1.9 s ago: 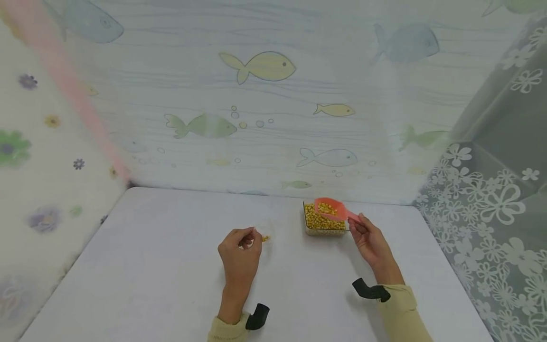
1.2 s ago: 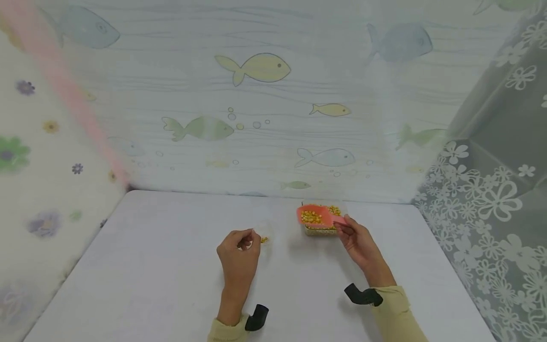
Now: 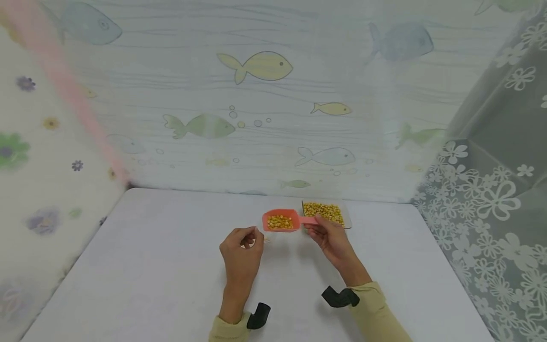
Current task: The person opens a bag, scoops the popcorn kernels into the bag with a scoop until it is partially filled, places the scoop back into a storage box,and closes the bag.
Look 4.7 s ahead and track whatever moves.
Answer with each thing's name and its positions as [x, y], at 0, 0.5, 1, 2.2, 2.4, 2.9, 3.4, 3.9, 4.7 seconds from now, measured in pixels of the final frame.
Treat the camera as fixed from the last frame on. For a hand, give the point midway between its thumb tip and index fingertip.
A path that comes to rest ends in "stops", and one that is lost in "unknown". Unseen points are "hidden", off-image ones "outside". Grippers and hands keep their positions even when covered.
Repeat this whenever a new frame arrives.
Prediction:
pink plastic scoop: [287, 220] [285, 226] [285, 224] [280, 223] [281, 224] [291, 222] [324, 215] [347, 210] [340, 211]
right hand: [312, 217] [308, 219] [308, 214] [296, 213] [297, 214] [315, 213] [350, 211] [370, 208] [355, 206]

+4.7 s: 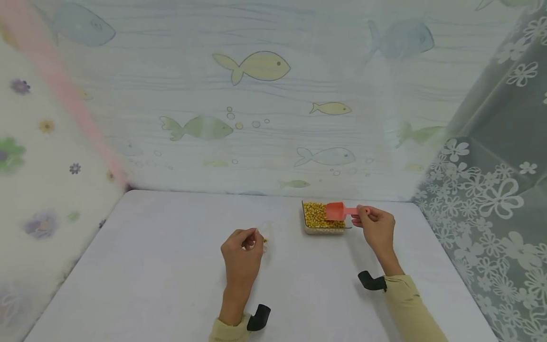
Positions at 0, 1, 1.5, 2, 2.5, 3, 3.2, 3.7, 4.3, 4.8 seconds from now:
pink plastic scoop: [340, 211] [333, 212] [333, 213] [333, 211] [337, 208] [337, 208] [335, 208] [329, 215] [306, 223] [292, 226]
right hand: [356, 206] [352, 210] [353, 212] [354, 215] [357, 213] [357, 212] [357, 212] [351, 214] [329, 220] [315, 220]

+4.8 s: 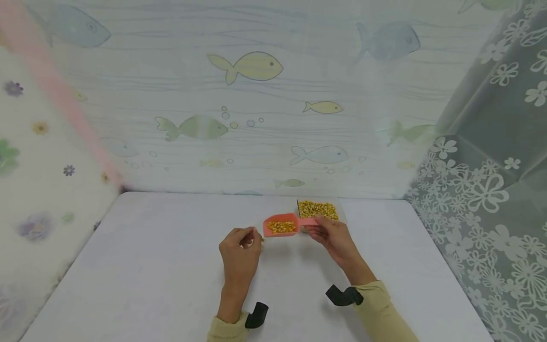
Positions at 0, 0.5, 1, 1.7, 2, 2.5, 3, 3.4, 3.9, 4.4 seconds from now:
pink plastic scoop: [287, 224] [279, 225] [275, 225] [276, 224] [277, 225] [276, 228] [280, 227] [305, 222] [335, 213] [329, 212]
right hand: [310, 218] [300, 213] [290, 213] [291, 214] [292, 215] [294, 217] [302, 217] [328, 218] [356, 210] [344, 206]

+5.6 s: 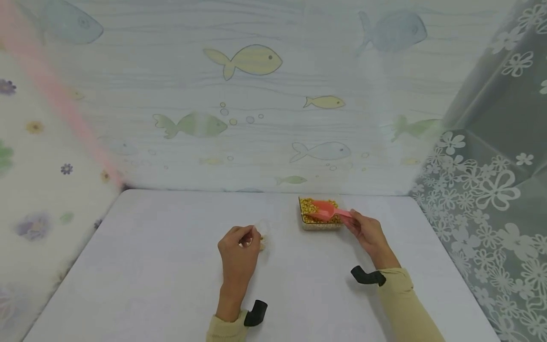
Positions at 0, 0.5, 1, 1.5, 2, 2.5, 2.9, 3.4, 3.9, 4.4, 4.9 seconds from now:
pink plastic scoop: [327, 211] [330, 207] [333, 211] [335, 209] [335, 207] [319, 214] [301, 221] [284, 229] [282, 230] stops
small clear plastic bag: [262, 237] [263, 237] [268, 245] [269, 245] [266, 239] [264, 235] [264, 236] [264, 242] stops
right hand: [346, 211] [351, 212] [355, 216] [357, 215] [354, 214] [340, 218] [323, 220] [307, 224] [304, 223] [301, 220] [297, 219]

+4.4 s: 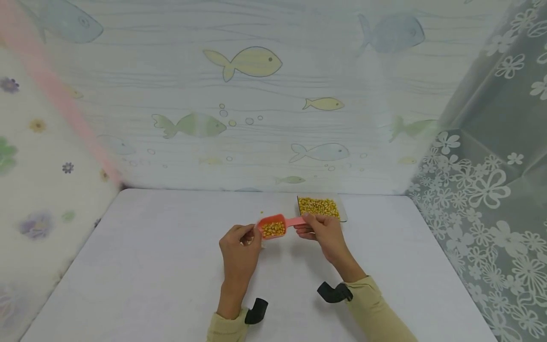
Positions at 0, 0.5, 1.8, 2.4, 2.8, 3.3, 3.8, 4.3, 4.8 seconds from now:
pink plastic scoop: [278, 226] [277, 226] [274, 224] [277, 222] [276, 221] [280, 218] [306, 203] [331, 203] [336, 211]
right hand: [299, 217] [294, 216] [282, 212] [285, 211] [283, 211] [294, 204] [332, 196] [354, 201] [352, 207]

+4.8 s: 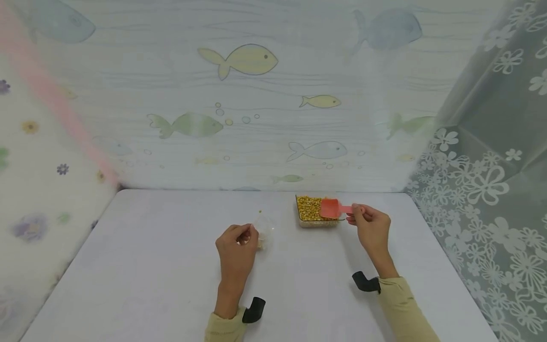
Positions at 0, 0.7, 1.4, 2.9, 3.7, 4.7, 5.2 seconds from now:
pink plastic scoop: [334, 209] [329, 208] [326, 210] [323, 208] [326, 207] [311, 213] [290, 222]
right hand: [350, 205] [346, 205] [344, 209] [341, 205] [346, 210] [333, 214] [313, 218]

